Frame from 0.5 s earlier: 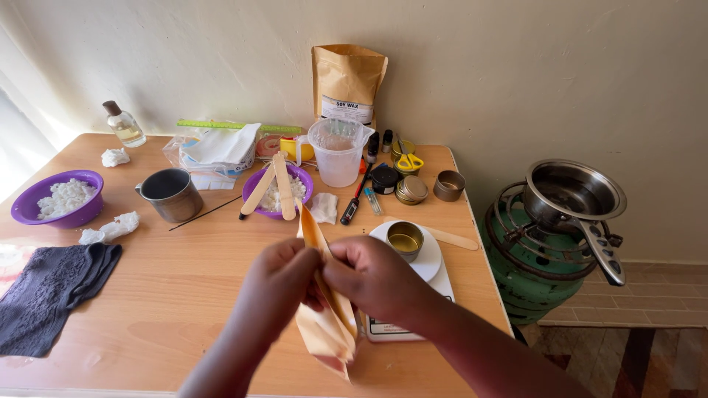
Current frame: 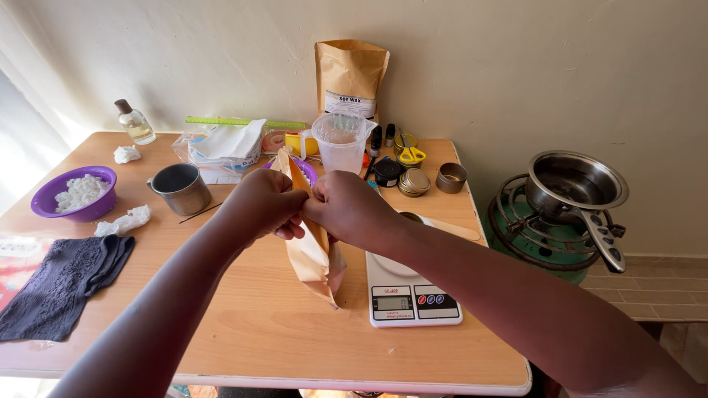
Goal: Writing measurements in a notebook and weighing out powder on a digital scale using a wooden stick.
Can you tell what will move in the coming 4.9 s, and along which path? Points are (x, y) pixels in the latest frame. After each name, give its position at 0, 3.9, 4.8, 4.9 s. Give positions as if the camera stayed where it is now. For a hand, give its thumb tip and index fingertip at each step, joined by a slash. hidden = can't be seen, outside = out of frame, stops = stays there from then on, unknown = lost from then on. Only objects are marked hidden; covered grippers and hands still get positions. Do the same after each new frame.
brown paper pouch of powder: (313, 245) (312, 266) (287, 228) (290, 224)
left hand: (305, 206)/(295, 217) (301, 267)/(299, 233) (319, 269)/(294, 232) (320, 265)/(297, 230)
right hand: (310, 198)/(331, 217) (290, 348)/(325, 275) (459, 225)/(467, 212) (455, 238)/(464, 226)

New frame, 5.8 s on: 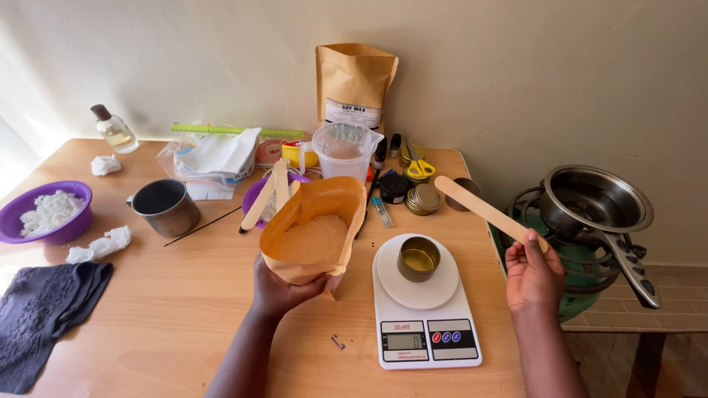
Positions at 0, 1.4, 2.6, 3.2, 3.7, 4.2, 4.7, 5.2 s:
brown paper pouch of powder: (315, 232) (353, 254) (356, 258) (351, 246) (352, 238) (341, 232) stops
wooden stick: (490, 213) (398, 212) (402, 215) (388, 217) (389, 212) (403, 201) (411, 191) (426, 183)
left hand: (319, 277)/(299, 239) (345, 281)/(312, 229) (347, 284)/(312, 231) (347, 281)/(306, 228) (350, 274)/(308, 220) (344, 269)/(300, 220) (345, 266)/(299, 219) (344, 272)/(298, 223)
right hand: (530, 234)/(531, 232) (417, 213)/(412, 206) (435, 193)/(423, 197) (424, 189)/(411, 194) (428, 179)/(416, 180) (458, 170)/(447, 168) (474, 163)/(464, 161) (496, 158)/(483, 162)

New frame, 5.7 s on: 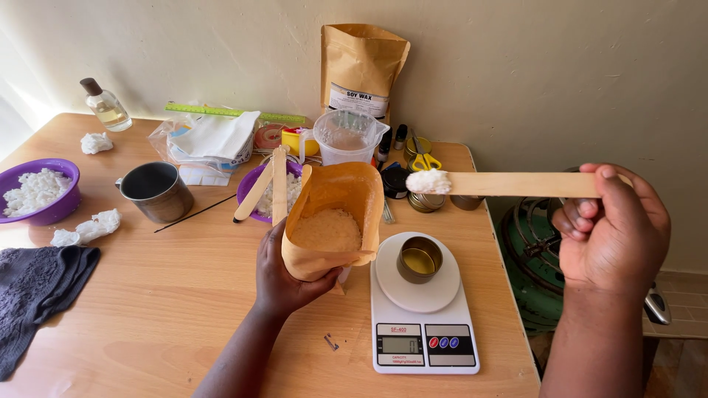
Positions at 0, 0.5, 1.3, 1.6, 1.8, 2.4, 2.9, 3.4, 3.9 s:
brown paper pouch of powder: (332, 223) (330, 222) (328, 221) (328, 221) (326, 221) (324, 219) (309, 213) stops
wooden stick: (518, 185) (510, 234) (492, 250) (490, 251) (491, 251) (491, 252) (498, 252) (510, 245) (424, 158)
right hand: (599, 172)/(586, 174) (572, 228)/(563, 228) (545, 241)/(536, 243) (540, 241)/(529, 241) (540, 242)/(530, 241) (543, 242)/(532, 243) (555, 244)/(546, 246) (576, 246)/(567, 246) (493, 124)/(484, 129)

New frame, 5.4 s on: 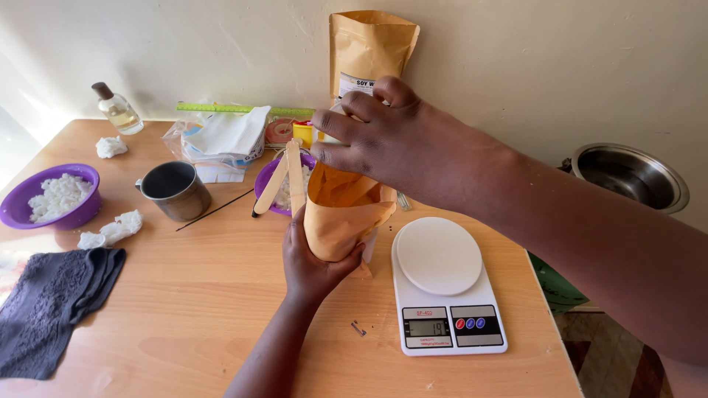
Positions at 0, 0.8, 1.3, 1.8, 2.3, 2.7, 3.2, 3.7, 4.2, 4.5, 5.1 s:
brown paper pouch of powder: (345, 216) (347, 203) (343, 200) (327, 199) (341, 219) (338, 223) (332, 228) (321, 216) (327, 221) (320, 215) (320, 215)
small gold tin: (345, 127) (393, 126) (486, 203) (477, 204) stops
steel mug: (176, 191) (176, 191) (176, 191) (176, 191) (176, 191) (176, 191) (176, 191) (169, 182) (263, 166) (292, 155) (333, 155)
left hand: (361, 247)/(310, 203) (360, 246)/(313, 202) (358, 247)/(306, 202) (357, 255)/(321, 212) (365, 276)/(342, 229) (325, 271)/(324, 219) (217, 211)/(214, 213) (198, 182)/(146, 182) (286, 190)/(240, 161) (312, 185)/(288, 161) (294, 197)/(290, 167)
right hand: (391, 149)/(317, 144) (384, 175)/(390, 83) (469, 217)/(503, 190) (460, 216)/(493, 192) (486, 225)/(526, 181) (373, 282)/(421, 214) (322, 282)/(374, 226) (318, 275)/(366, 221) (323, 281)/(370, 223) (382, 194)/(385, 162) (326, 190)/(351, 125)

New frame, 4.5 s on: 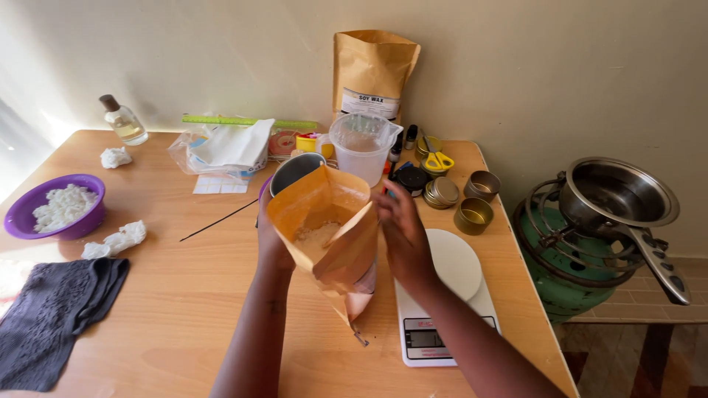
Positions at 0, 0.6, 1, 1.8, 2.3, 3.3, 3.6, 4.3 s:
brown paper pouch of powder: (330, 243) (330, 243) (330, 243) (337, 246) (334, 236) (378, 244) (374, 236) (341, 228)
wooden stick: (332, 256) (332, 256) (332, 256) (332, 256) (332, 256) (391, 280) (446, 223) (381, 205)
steel mug: (295, 174) (337, 173) (446, 237) (474, 263) stops
left hand: (315, 203)/(291, 179) (297, 215)/(292, 185) (277, 253)/(292, 204) (364, 293)/(338, 244) (363, 271)/(314, 239) (373, 292)/(328, 250) (371, 277)/(329, 238) (355, 272)/(302, 241)
right hand: (384, 213)/(387, 182) (329, 208)/(353, 144) (434, 274)/(474, 216) (501, 284)/(530, 261) (462, 274)/(458, 242) (400, 312)/(396, 297) (482, 228)/(461, 210) (474, 226)/(457, 186)

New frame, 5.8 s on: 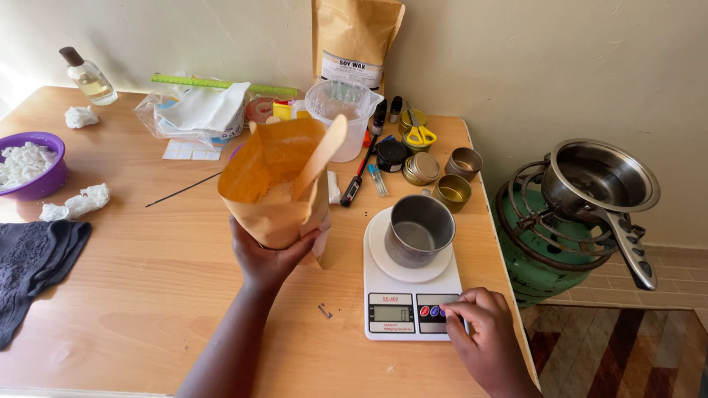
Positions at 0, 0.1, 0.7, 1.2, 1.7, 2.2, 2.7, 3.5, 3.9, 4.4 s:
brown paper pouch of powder: (277, 188) (285, 192) (345, 235) (347, 235) (346, 219) (337, 208) (330, 198) (324, 194) (305, 191) (297, 191)
wooden stick: (319, 158) (319, 158) (380, 210) (395, 220) (390, 214) (408, 193) (420, 183) (510, 139) (517, 196) (483, 226)
left hand: (316, 233)/(253, 202) (319, 237)/(264, 215) (334, 266)/(300, 222) (343, 270)/(302, 217) (339, 256)/(291, 204) (339, 251)/(283, 198) (335, 248)/(279, 197) (329, 246)/(272, 195) (326, 239)/(261, 192) (326, 238)/(261, 193)
right hand: (450, 315)/(442, 308) (447, 299)/(436, 282) (396, 213)/(384, 203) (435, 201)/(415, 206) (437, 192)/(416, 198) (468, 171)/(447, 177) (487, 159)/(469, 159) (603, 127)/(581, 129) (590, 194)/(571, 193) (537, 224)/(523, 224)

